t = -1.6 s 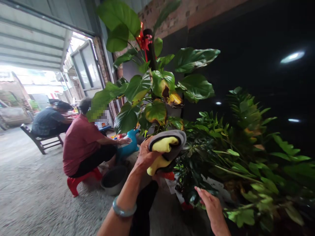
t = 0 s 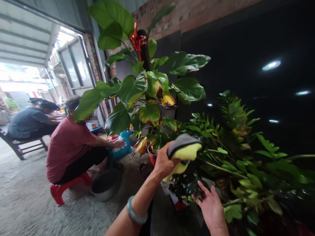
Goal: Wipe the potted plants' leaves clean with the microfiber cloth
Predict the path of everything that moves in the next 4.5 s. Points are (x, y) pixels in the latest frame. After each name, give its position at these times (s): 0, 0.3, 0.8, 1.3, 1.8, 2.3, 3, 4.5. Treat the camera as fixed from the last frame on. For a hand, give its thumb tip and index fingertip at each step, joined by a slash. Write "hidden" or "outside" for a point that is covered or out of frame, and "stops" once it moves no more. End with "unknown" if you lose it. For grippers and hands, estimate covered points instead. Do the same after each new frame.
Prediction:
grey and yellow microfiber cloth: (184, 152) (192, 193) (194, 196) (184, 178) (177, 164) (175, 151) (187, 198) (192, 157)
left hand: (181, 160)/(180, 143) (185, 190)/(191, 181) (186, 190)/(195, 180) unknown

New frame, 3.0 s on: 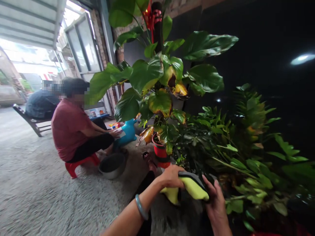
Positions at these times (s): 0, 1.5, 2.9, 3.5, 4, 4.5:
grey and yellow microfiber cloth: (190, 187) (199, 150) (188, 154) (183, 153) (193, 176) (200, 198)
left hand: (184, 183)/(187, 173) (188, 159)/(191, 149) (178, 157)/(185, 145) (176, 157)/(177, 150) (183, 174)/(185, 169) (185, 184)/(190, 179)
right hand: (214, 178)/(202, 177) (220, 179)/(205, 177) (223, 182)/(209, 179) (219, 181)/(207, 179) stops

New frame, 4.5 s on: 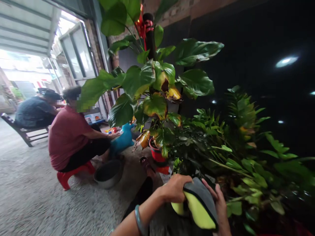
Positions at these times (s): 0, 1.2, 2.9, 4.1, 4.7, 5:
grey and yellow microfiber cloth: (198, 203) (197, 190) (190, 178) (202, 191) (203, 194) (216, 137)
left hand: (182, 188)/(187, 183) (183, 182)/(190, 178) (182, 181)/(185, 174) (191, 182)/(202, 179) (191, 185)/(202, 181) (199, 144)/(204, 132)

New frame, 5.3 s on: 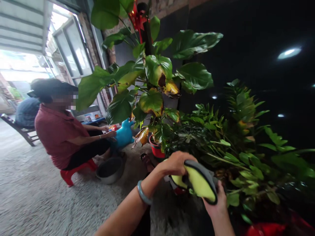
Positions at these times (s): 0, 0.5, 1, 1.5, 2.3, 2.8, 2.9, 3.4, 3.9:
grey and yellow microfiber cloth: (199, 180) (198, 186) (187, 183) (185, 168) (182, 160) (197, 179) (207, 154) (201, 183) (192, 190)
left hand: (186, 169)/(197, 165) (184, 176)/(196, 173) (175, 175)/(186, 173) (172, 168)/(183, 164) (172, 159)/(178, 151) (184, 170)/(195, 165) (191, 151)/(200, 142) (188, 170)/(198, 167) (186, 181)/(195, 177)
right hand: (214, 178)/(204, 178) (204, 179)/(203, 180) (198, 182)/(200, 178) (195, 182)/(197, 175) (196, 186)/(197, 179) unknown

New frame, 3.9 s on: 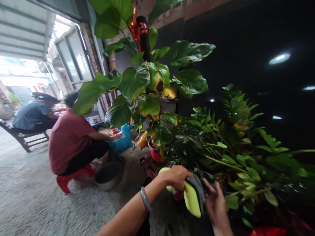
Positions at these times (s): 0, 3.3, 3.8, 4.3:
grey and yellow microfiber cloth: (192, 194) (223, 142) (176, 194) (175, 196)
left hand: (185, 184)/(194, 180) (171, 169)/(176, 169) (172, 171)/(174, 176) (175, 166)/(175, 166)
right hand: (214, 180)/(204, 180) (208, 149)/(215, 153) (178, 185)/(180, 180) (183, 197)/(179, 196)

